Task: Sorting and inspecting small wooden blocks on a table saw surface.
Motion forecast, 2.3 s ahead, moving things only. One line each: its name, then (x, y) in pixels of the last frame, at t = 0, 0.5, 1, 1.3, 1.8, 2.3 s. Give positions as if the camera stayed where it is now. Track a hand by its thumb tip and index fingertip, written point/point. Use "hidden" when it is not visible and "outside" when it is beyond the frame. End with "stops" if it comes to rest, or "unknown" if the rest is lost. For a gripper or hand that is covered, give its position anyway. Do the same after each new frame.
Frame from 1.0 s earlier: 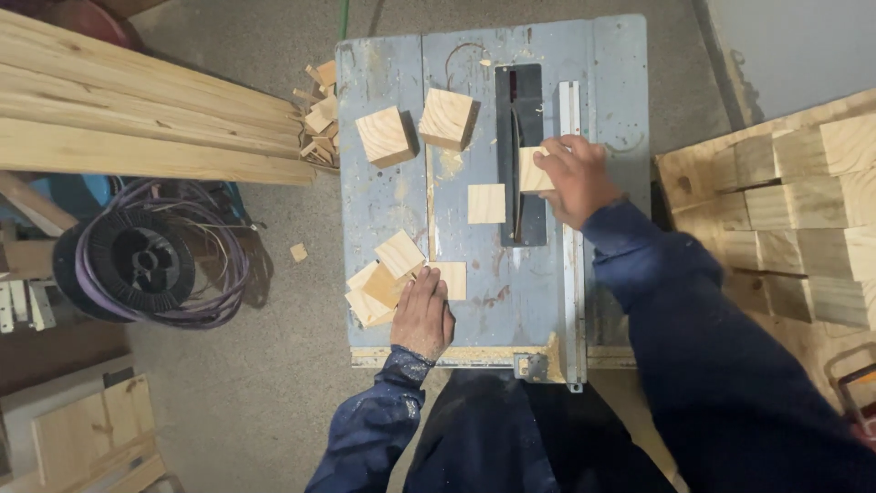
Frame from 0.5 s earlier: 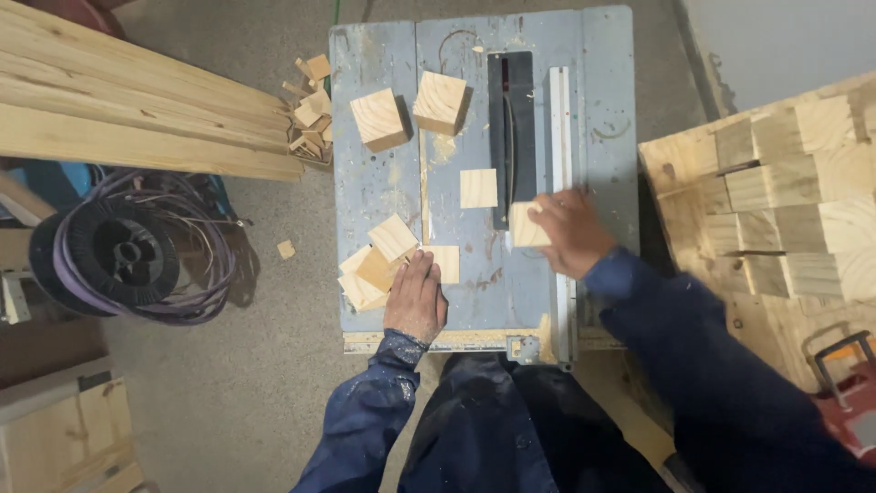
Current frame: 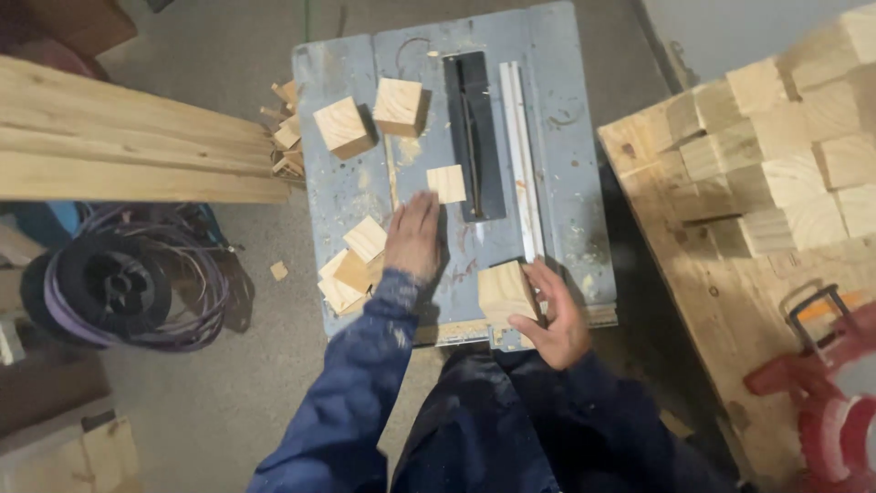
wooden cube block: (506, 293) (503, 327) (512, 267) (504, 231) (500, 226) (497, 216)
left hand: (434, 236)/(438, 198) (468, 286)/(458, 267) (503, 286)/(494, 263) (473, 289)/(467, 266) (462, 296)/(464, 277) (461, 298)/(463, 278)
right hand: (507, 321)/(534, 263) (511, 354)/(515, 296) (512, 286)/(506, 247) (503, 249)/(501, 210) (507, 246)/(501, 208) (503, 235)/(497, 198)

